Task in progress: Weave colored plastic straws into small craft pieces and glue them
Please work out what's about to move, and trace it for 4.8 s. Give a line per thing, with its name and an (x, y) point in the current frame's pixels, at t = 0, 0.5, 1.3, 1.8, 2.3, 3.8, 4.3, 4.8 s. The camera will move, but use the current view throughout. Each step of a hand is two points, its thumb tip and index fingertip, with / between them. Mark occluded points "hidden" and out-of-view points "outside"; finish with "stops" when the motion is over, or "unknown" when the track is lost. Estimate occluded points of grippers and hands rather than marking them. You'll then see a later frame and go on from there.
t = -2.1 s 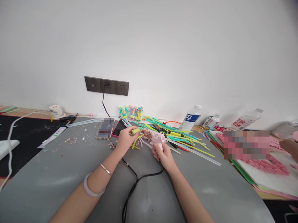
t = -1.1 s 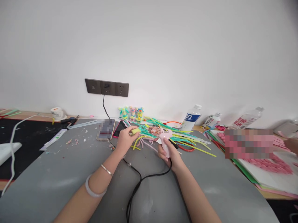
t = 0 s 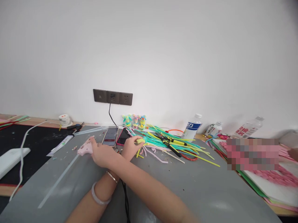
pink hot glue gun: (86, 149) (94, 152) stops
yellow and teal woven craft piece: (140, 141) (143, 145) (150, 153) (151, 156) (150, 158) stops
black and yellow snips: (168, 142) (168, 142) (172, 142) (178, 165) (173, 167) stops
right hand: (91, 155)/(92, 139) (129, 143)/(126, 137) (176, 150)/(175, 148) (190, 184)/(186, 178) (185, 186)/(181, 182) (184, 187)/(181, 184) stops

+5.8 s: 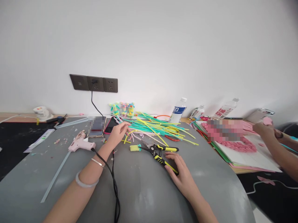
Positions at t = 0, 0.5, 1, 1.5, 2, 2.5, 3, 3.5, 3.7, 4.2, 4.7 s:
teal pipe cleaner: hidden hidden hidden hidden hidden (128, 121) (119, 94) (157, 108) (158, 108) (135, 125) (136, 126)
left hand: (128, 126)/(131, 127) (121, 126)/(124, 117) (120, 126)/(125, 118) (120, 130)/(124, 128) (123, 130)/(123, 131) (121, 120)/(121, 124) (107, 116)/(109, 120) (130, 127)/(130, 129) (129, 126)/(129, 128) stops
right hand: (167, 165)/(166, 159) (171, 161)/(170, 157) (176, 160)/(173, 157) (182, 159)/(176, 157) (182, 160)/(176, 158) (182, 159)/(177, 159) (164, 130)/(163, 125) (154, 106)/(150, 112) (156, 106)/(154, 117) (141, 125)/(149, 132) (141, 127)/(148, 134)

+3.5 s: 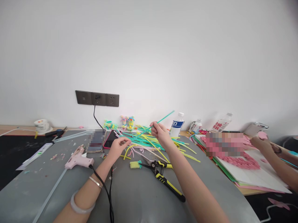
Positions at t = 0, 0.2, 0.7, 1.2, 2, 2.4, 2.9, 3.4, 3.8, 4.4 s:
red and yellow scissors: hidden hidden hidden hidden hidden hidden (169, 152) (186, 138) (188, 138) (212, 144)
teal pipe cleaner: (157, 123) (158, 123) (136, 140) (137, 140) (141, 131) (140, 128) (143, 135) stops
left hand: (131, 141)/(130, 144) (130, 141)/(130, 142) (130, 140)/(129, 140) (130, 139)/(129, 141) (123, 134)/(123, 135) (123, 134)/(122, 135) (127, 136)/(126, 138) stops
right hand: (154, 121)/(150, 127) (156, 121)/(155, 131) (142, 140)/(149, 147) (142, 142)/(149, 149) (155, 133)/(152, 134) (168, 143)/(166, 145) (173, 154)/(173, 155) (180, 130)/(179, 131) (183, 125)/(184, 129) (218, 130)/(215, 132)

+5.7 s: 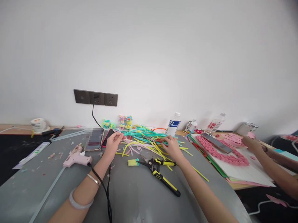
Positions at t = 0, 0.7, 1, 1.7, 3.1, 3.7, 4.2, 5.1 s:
red and yellow scissors: (164, 146) (174, 143) (176, 136) (160, 151) (159, 150) stops
right hand: (162, 144)/(161, 142) (174, 143)/(173, 142) (176, 140)/(179, 147) (165, 139)/(157, 158) (163, 137)/(157, 155) (163, 137)/(159, 155) (164, 137)/(158, 156) (162, 136)/(159, 154)

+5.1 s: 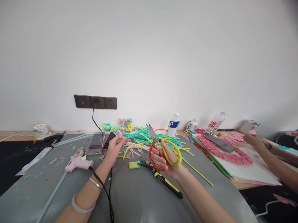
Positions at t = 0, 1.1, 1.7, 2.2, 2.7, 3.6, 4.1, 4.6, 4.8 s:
red and yellow scissors: (160, 149) (163, 145) (166, 146) stops
teal pipe cleaner: (141, 135) (137, 139) (139, 141) (138, 143) (141, 142) (138, 135) (144, 141) stops
left hand: (127, 138)/(126, 141) (125, 139)/(124, 140) (128, 140)/(127, 141) (128, 142)/(127, 142) (131, 146)/(132, 146) (124, 138)/(124, 140) (132, 145)/(132, 147) (137, 147)/(134, 149) (137, 148)/(135, 150)
right hand: (162, 137)/(159, 155) (162, 146)/(162, 143) (144, 143)/(143, 141) (141, 139)/(143, 142) (148, 140)/(151, 142) (151, 138)/(150, 138) (154, 136)/(152, 135) (148, 139)/(146, 144) (147, 140)/(145, 142)

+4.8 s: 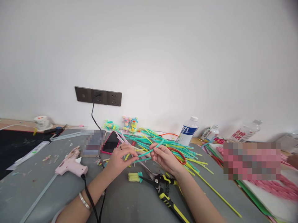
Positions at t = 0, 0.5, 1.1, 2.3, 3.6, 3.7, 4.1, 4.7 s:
left hand: (139, 157)/(137, 159) (142, 166)/(139, 170) (141, 164)/(140, 167) (137, 149)/(135, 155) (143, 169)/(142, 170) (143, 164)/(141, 167) (134, 147)/(135, 153) (135, 150)/(135, 153)
right hand: (154, 148)/(150, 149) (147, 150)/(148, 153) (146, 146)/(146, 149) (147, 148)/(146, 147) (143, 153)/(142, 155) (145, 150)/(144, 152) stops

